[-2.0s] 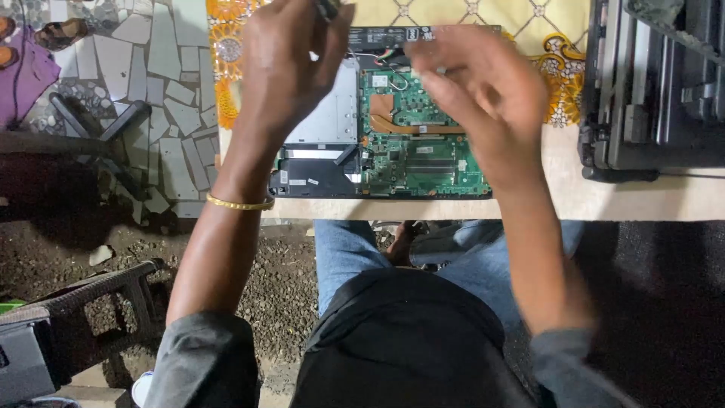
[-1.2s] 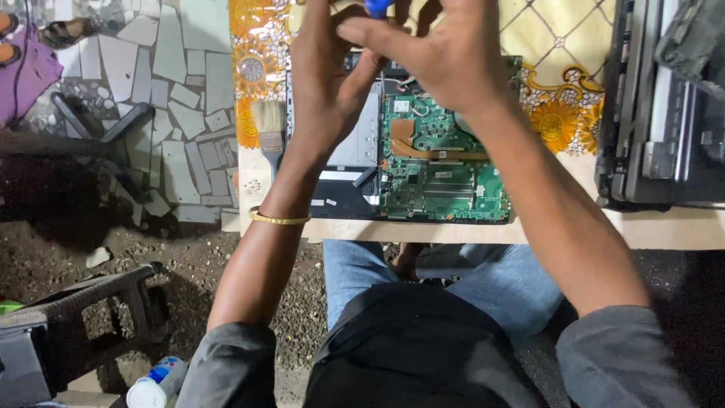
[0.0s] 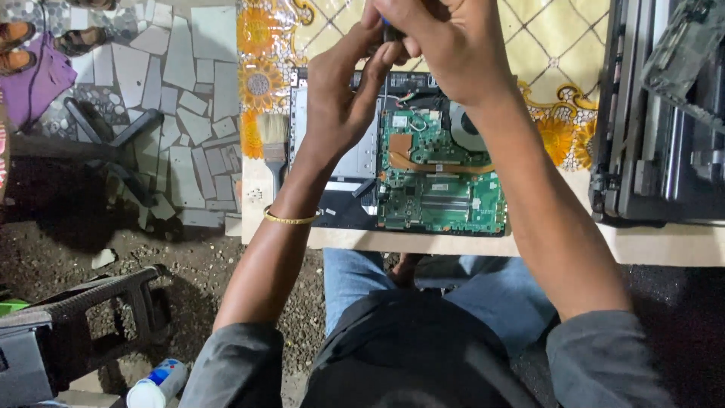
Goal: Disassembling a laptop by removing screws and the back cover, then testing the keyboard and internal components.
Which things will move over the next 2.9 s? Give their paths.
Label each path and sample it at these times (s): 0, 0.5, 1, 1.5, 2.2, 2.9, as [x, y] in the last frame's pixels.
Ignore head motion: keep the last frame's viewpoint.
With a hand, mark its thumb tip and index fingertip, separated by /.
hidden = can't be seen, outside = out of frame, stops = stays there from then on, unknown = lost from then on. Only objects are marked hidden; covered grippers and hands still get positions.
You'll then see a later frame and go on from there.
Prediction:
blue and black screwdriver: [389, 40] [390, 62] [376, 94] [201, 135] [285, 75] [291, 72]
left hand: [391, 58]/[400, 46] [399, 53]/[400, 23] [381, 93]/[389, 77] [215, 163]/[204, 155] [250, 118]/[254, 69] [264, 272]/[258, 264]
right hand: [378, 5]/[370, 28] [392, 18]/[381, 41] [379, 59]/[360, 57] [470, 292]/[464, 305] [452, 290]/[448, 300] [524, 214]/[549, 204]

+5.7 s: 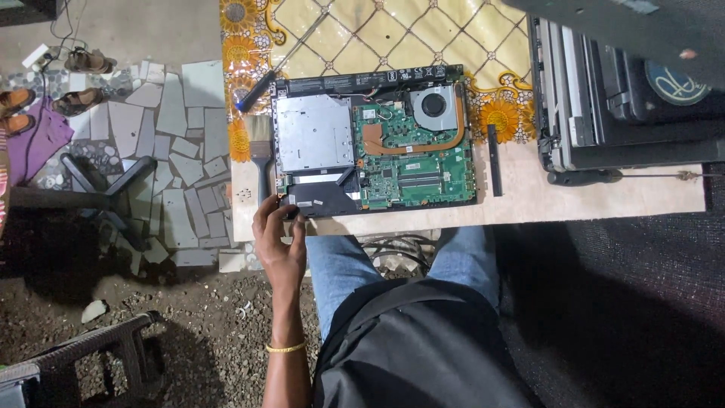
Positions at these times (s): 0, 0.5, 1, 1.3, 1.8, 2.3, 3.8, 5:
dark grey laptop back cover: hidden hidden [391, 111] [370, 147] [364, 146] [351, 143] [371, 46] [365, 55]
left hand: [300, 215]/[294, 206] [369, 154]/[314, 98] [339, 193]/[322, 174] [352, 222]/[353, 237] [347, 205]/[340, 218] [269, 189]/[248, 153] [215, 38]/[199, 57] [225, 63]/[204, 61]

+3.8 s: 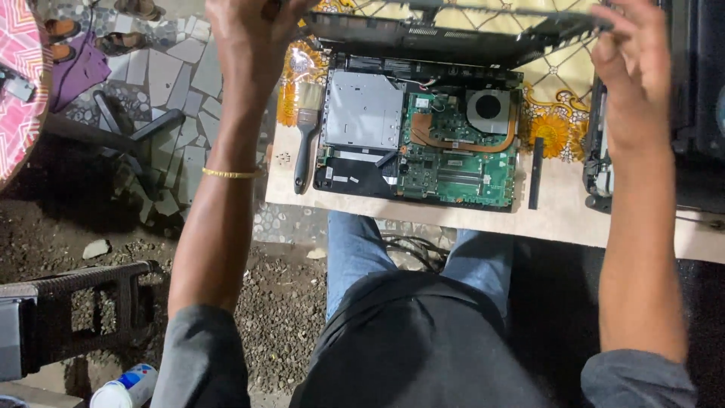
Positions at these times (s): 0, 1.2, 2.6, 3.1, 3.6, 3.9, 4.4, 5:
dark grey laptop back cover: [447, 34] [442, 40] [444, 63] [428, 112] [423, 127] stops
left hand: outside/[287, 9] [315, 18]/[295, 13] [334, 68]/[311, 56] [323, 151]/[312, 138] [328, 187]/[327, 175] [334, 190]/[330, 171] [338, 186]/[325, 166] [364, 114]/[342, 76]
right hand: [604, 46]/outside [617, 32]/[594, 29] [602, 83]/[581, 69] [528, 189]/[532, 152] [496, 194]/[499, 181] [496, 191]/[497, 181] [498, 167]/[512, 148] [497, 159]/[509, 140]

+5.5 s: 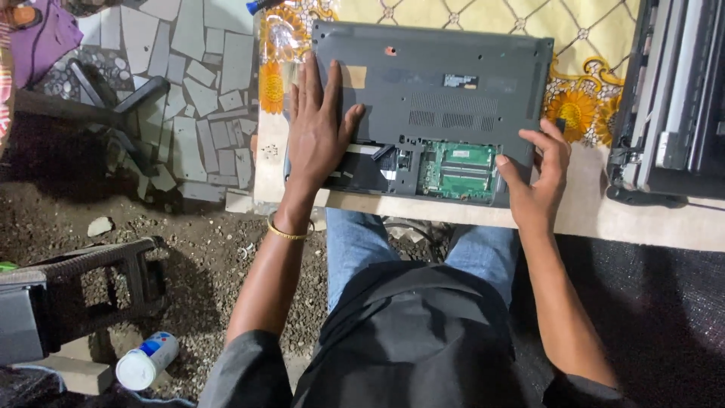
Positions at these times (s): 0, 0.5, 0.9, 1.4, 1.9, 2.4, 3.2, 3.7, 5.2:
dark grey laptop back cover: [428, 111] [429, 112] [424, 117] [425, 121] [430, 117] [421, 124] [422, 105] [418, 112] [472, 48]
laptop with green motherboard: [427, 119] [427, 119] [427, 119] [427, 119] [427, 119] [424, 125] [426, 107] [422, 116] [483, 71]
left hand: [362, 104]/[336, 59] [366, 65]/[346, 27] [373, 35]/[353, 25] [377, 36]/[360, 30] [433, 42]/[387, 40] [518, 52]/[455, 45] [513, 30]/[449, 38] [479, 11]/outside [494, 96]/[503, 64]
right hand: [504, 153]/[523, 132] [508, 50]/[542, 17] [540, 44]/[533, 30] [537, 45]/[549, 34] [533, 43]/[542, 41] [543, 46]/[555, 39] [544, 83]/[527, 109] [538, 106]/[544, 147] outside/[654, 77]

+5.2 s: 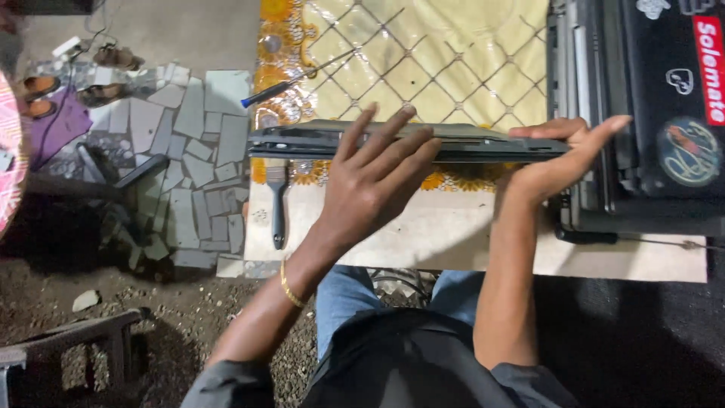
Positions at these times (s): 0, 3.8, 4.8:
dark grey laptop back cover: [408, 130] [432, 165] [472, 155]
laptop with green motherboard: [408, 148] [441, 190] [477, 177]
left hand: [429, 163]/[428, 142] [349, 229]/[337, 193] [340, 241]/[338, 205]

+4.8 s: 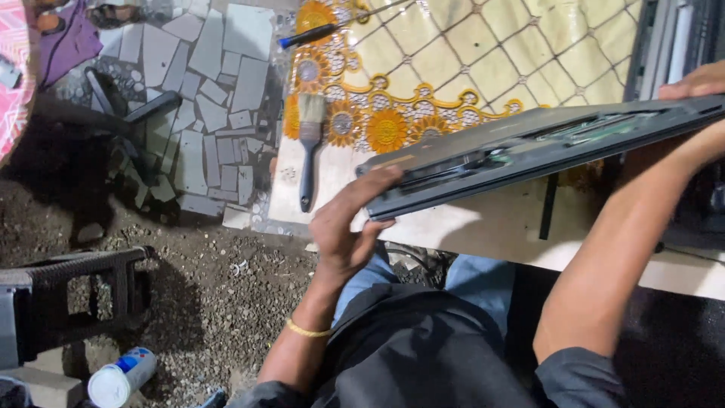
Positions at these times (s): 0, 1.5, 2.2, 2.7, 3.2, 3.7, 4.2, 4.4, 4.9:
dark grey laptop back cover: [532, 136] [513, 172] [535, 167] [472, 68] [457, 14] [514, 81] [603, 183] [574, 226] [468, 251]
laptop with green motherboard: [542, 161] [509, 187] [523, 208] [459, 105] [439, 85] [432, 78] [604, 217] [575, 247] [469, 263]
left hand: [393, 221]/[391, 181] [490, 206]/[478, 179] [345, 190]/[377, 150] [345, 108]/[334, 124] [356, 120]/[350, 125] [358, 135]/[347, 148] [443, 313]/[435, 249] [386, 244]/[400, 234] [346, 274]/[346, 253]
right hand: [723, 119]/[688, 92] [576, 237]/[579, 181] [646, 254]/[700, 212] [595, 161]/[569, 111] [552, 123]/[515, 125] [561, 85]/[545, 103] [560, 116]/[509, 74] [569, 150]/[510, 108] [662, 225]/[573, 185]

